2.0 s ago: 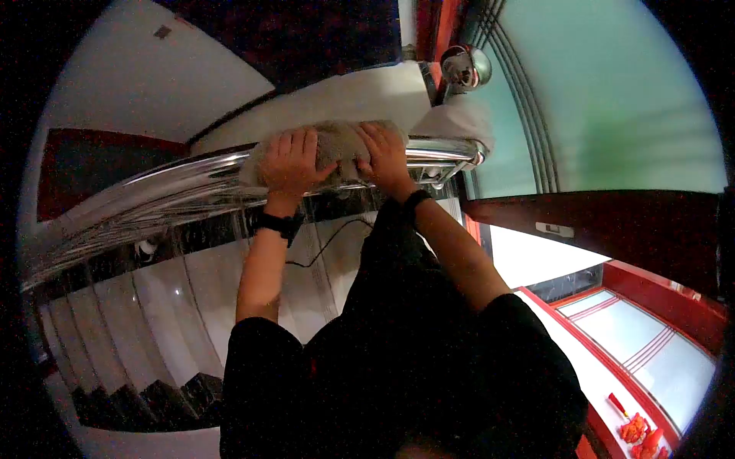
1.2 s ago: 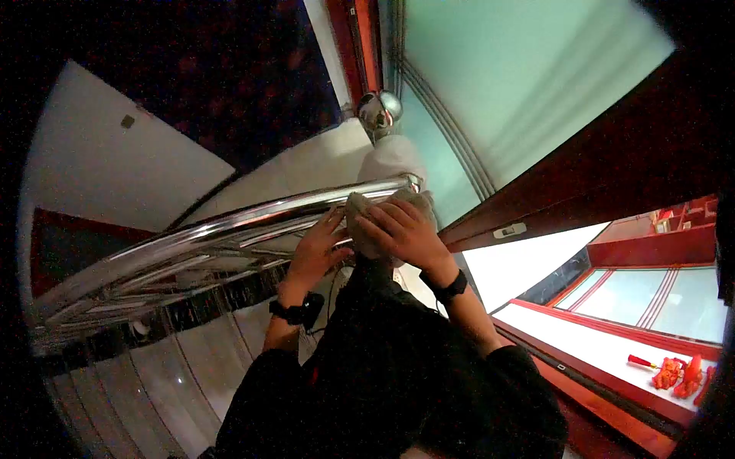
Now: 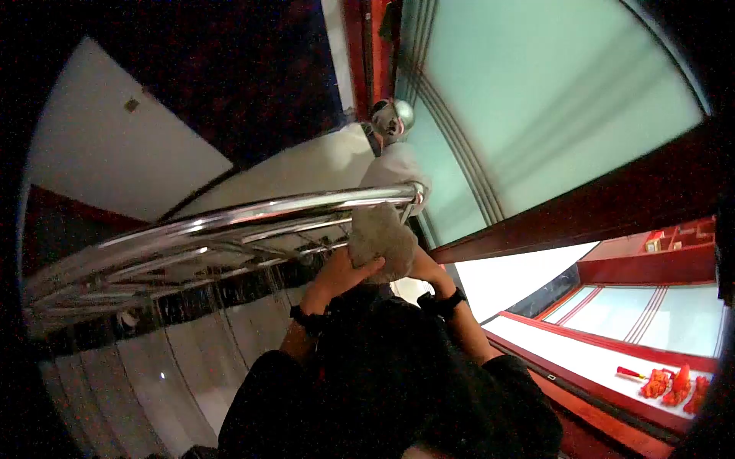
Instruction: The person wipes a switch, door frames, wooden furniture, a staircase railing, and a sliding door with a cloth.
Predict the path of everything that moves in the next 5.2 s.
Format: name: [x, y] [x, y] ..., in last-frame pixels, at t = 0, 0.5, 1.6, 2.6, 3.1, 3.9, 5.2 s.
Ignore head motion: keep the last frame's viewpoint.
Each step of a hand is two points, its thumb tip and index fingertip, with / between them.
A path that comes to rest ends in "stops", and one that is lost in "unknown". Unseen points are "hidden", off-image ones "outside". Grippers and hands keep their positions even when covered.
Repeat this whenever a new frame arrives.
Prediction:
grey-beige cleaning cloth: [381, 239] [349, 248] [283, 212] [272, 198] [292, 199] [309, 198] [277, 199]
left hand: [380, 257]/[376, 240] [341, 248]/[332, 240] [248, 192]/[234, 192] [248, 188]/[238, 183] [245, 188]/[243, 183] stops
right hand: [383, 262]/[379, 233] [378, 244]/[375, 224] [299, 211]/[304, 177] [276, 216]/[261, 172] [303, 210]/[292, 174] [317, 208]/[305, 178] [284, 212]/[270, 172]

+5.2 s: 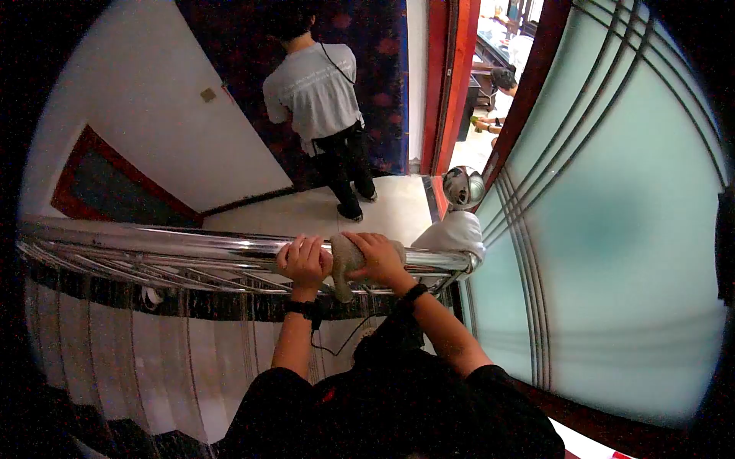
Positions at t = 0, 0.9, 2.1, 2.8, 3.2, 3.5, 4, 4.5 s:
grey-beige cleaning cloth: [347, 257] [359, 256] [345, 254] [354, 254] [355, 251] [354, 255] [361, 256] [362, 254]
left hand: [323, 244]/[319, 235] [319, 242]/[317, 236] [343, 265]/[339, 241] [345, 258]/[345, 242] [345, 258]/[345, 242] [347, 260]/[345, 245] [349, 255]/[347, 243] [351, 256]/[349, 241]
right hand: [350, 271]/[347, 229] [364, 272]/[363, 233] [342, 272]/[350, 229] [350, 269]/[359, 232] stops

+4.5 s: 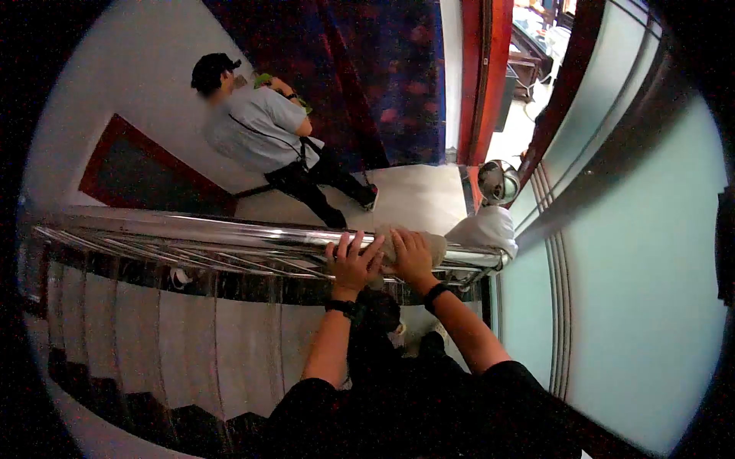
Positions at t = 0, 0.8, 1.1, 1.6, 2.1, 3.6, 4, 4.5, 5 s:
grey-beige cleaning cloth: [393, 247] [403, 245] [364, 239] [369, 238] [374, 233] [414, 248] [457, 250] [479, 253] [514, 216]
left hand: [381, 249]/[380, 234] [395, 240]/[388, 231] [332, 230]/[331, 225] [335, 236]/[336, 228] [345, 238]/[345, 232] [365, 242]/[361, 234] [426, 240]/[419, 238] [458, 235]/[452, 233] [497, 212]/[507, 188]
right hand: [380, 260]/[393, 225] [400, 252]/[393, 232] [345, 248]/[340, 222] [352, 250]/[348, 225] [346, 266]/[337, 237] [374, 241]/[375, 232] [427, 244]/[428, 238] [455, 236]/[458, 239] [496, 205]/[501, 206]

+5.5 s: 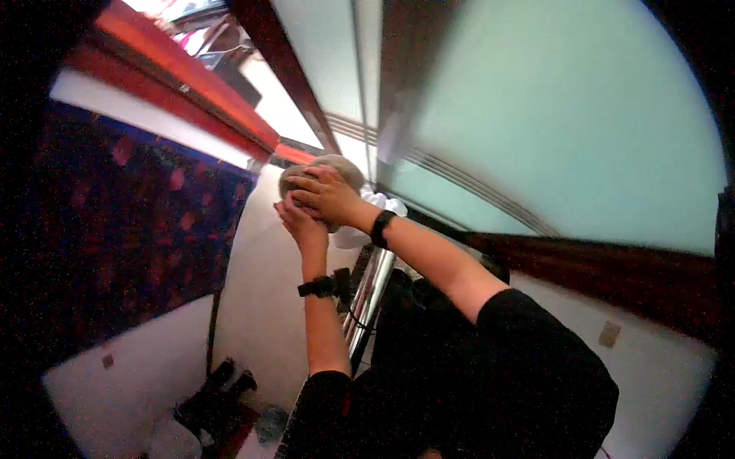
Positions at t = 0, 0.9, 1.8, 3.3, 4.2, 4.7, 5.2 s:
grey-beige cleaning cloth: [325, 178] [473, 270] [671, 257] [653, 244] [654, 245] [614, 217] [664, 260]
red-framed frosted glass sliding door: [557, 132] [557, 132] [655, 158] [672, 115] [664, 115] [686, 127] [693, 133]
left hand: [307, 202]/[289, 189] [456, 278]/[463, 252] [686, 248]/[686, 234] [655, 238]/[656, 238] [653, 244]/[656, 242] [616, 213]/[616, 204] [664, 260]/[669, 254]
right hand: [302, 203]/[292, 188] [555, 271]/[568, 254] [683, 274]/[693, 278] [687, 262]/[683, 244] [667, 248]/[663, 227] [669, 245]/[667, 227] [662, 250]/[670, 230]

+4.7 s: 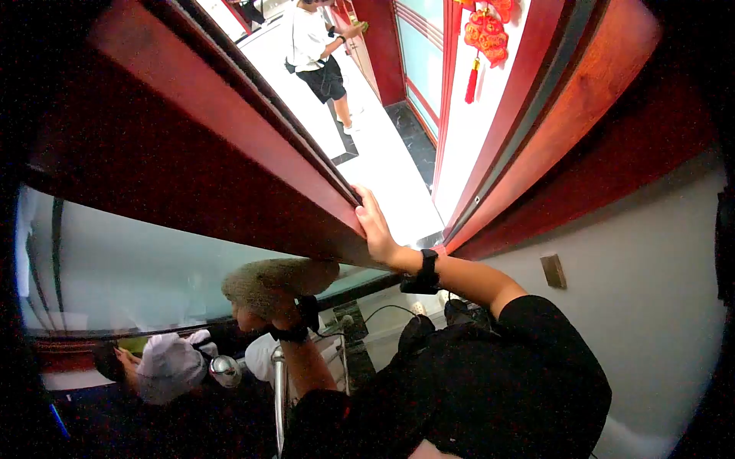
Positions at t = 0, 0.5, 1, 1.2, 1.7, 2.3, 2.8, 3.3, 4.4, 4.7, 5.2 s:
grey-beige cleaning cloth: [279, 281] [280, 296] [354, 270] [332, 239] [314, 234] [317, 247] [309, 276] [350, 259] [347, 249] [255, 275] [191, 312]
red-framed frosted glass sliding door: [149, 264] [142, 284] [151, 309] [151, 309] [151, 309] [186, 282] [202, 271] [289, 225] [256, 334] [197, 296] [156, 322]
left hand: [273, 280]/[261, 281] [283, 293]/[254, 303] [360, 281]/[313, 288] [357, 279]/[310, 297] [302, 260]/[278, 265] [306, 257]/[290, 265] [308, 278]/[297, 286] [346, 275]/[342, 282] [370, 248]/[376, 242] [272, 287]/[273, 292] [192, 319]/[192, 324]
right hand: [358, 205]/[351, 183] [347, 230]/[342, 191] [393, 275]/[378, 233] [350, 225]/[363, 170] [327, 234]/[321, 193] [330, 253]/[318, 211] [330, 259]/[319, 223] [358, 232]/[342, 233] [328, 240]/[325, 257] [251, 256]/[240, 269] [195, 300]/[186, 308]

